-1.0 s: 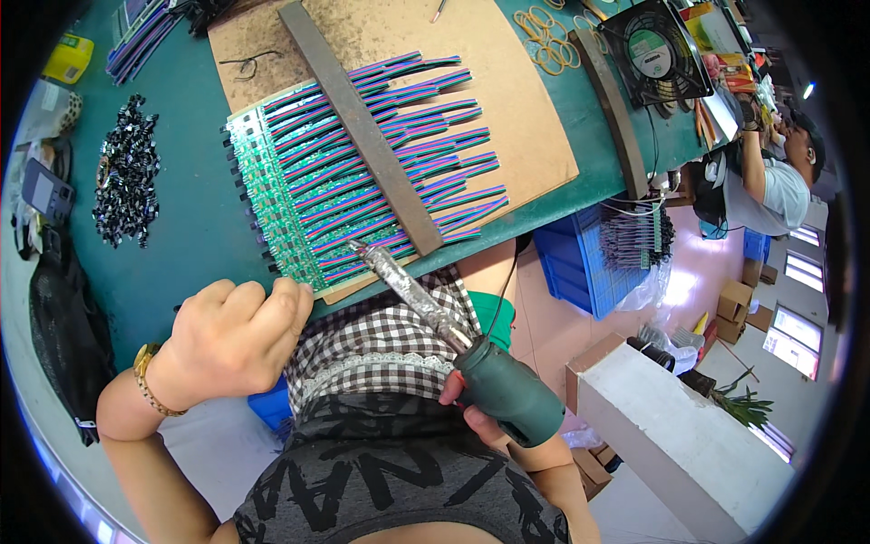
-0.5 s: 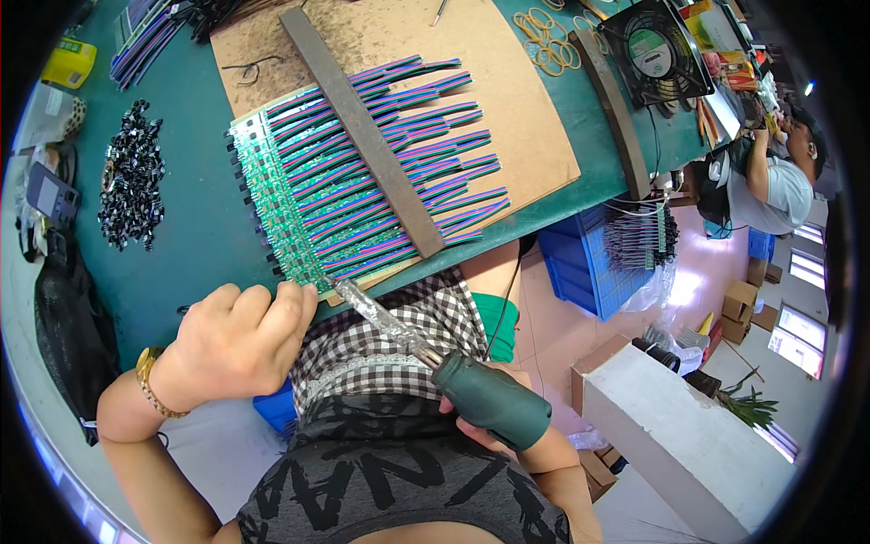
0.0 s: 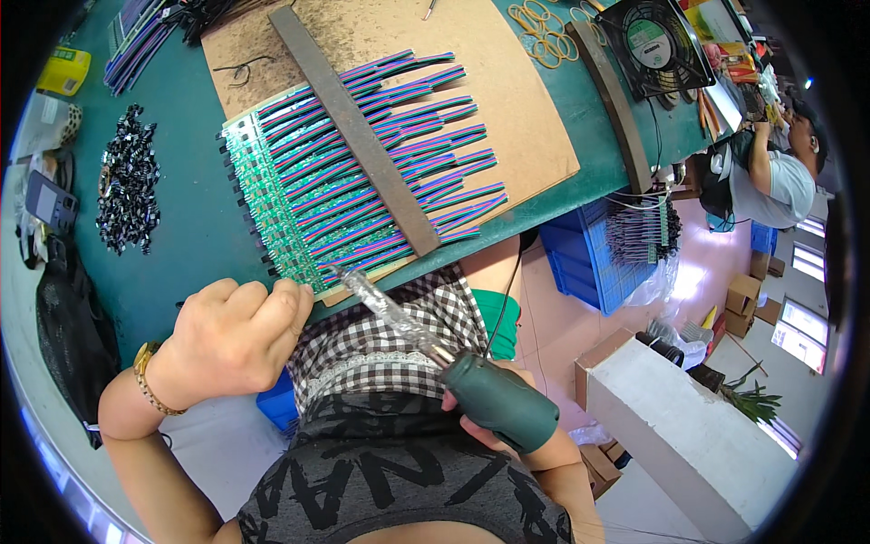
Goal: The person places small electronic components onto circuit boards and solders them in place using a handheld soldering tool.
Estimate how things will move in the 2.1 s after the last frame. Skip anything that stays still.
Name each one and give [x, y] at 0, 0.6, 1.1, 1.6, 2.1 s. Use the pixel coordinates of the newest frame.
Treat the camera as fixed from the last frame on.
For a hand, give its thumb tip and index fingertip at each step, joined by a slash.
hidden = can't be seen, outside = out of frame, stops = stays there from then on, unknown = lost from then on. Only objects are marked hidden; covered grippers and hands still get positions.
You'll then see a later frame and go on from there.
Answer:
soldering iron with dark green handle: [453, 364] [481, 344] [479, 323] [478, 312] [461, 321]
left hand: [280, 313]/[295, 289] [286, 327]/[300, 297] [185, 1]/outside [253, 237]/[255, 228] [270, 265]/[273, 250]
right hand: [449, 420]/[445, 379] [464, 420]/[459, 363] [467, 389]/[456, 366] [459, 376]/[460, 360] [450, 381]/[446, 366]

